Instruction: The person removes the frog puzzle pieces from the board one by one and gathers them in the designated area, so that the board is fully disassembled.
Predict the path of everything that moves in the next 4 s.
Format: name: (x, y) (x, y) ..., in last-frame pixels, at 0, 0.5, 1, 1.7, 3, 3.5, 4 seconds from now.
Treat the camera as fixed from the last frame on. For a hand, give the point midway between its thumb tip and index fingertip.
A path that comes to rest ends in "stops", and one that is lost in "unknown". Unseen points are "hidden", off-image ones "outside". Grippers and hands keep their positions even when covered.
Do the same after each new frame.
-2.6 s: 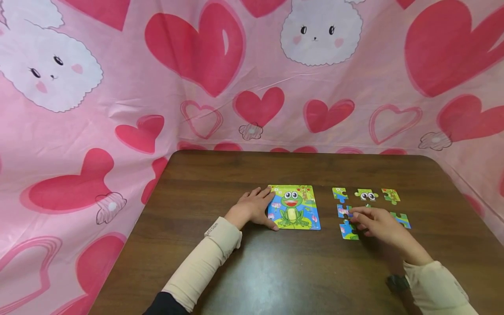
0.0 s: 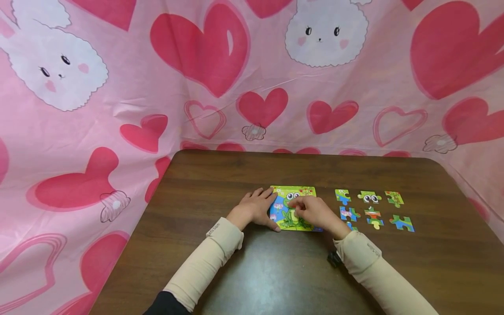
green frog belly puzzle piece: (295, 222) (295, 221) (297, 218) (320, 209) (389, 228) (383, 237) (383, 238)
right hand: (292, 210) (293, 214) (293, 210) (319, 197) (401, 216) (395, 227) (392, 228)

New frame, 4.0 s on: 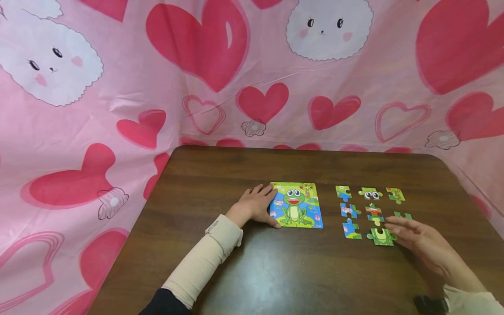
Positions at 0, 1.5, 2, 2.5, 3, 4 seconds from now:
blue and green corner puzzle piece: (314, 220) (314, 220) (314, 220) (314, 220) (315, 219) (315, 202)
right hand: (393, 226) (311, 192) (309, 200) (306, 202) (304, 205) (306, 198)

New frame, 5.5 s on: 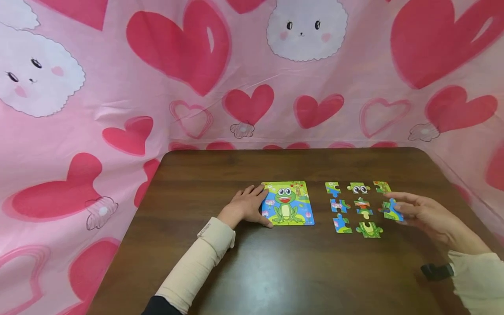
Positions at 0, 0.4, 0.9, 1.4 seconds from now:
blue and green corner puzzle piece: (393, 211) (408, 217) (398, 230) (398, 233)
right hand: (393, 203) (408, 209) (393, 223) (397, 226)

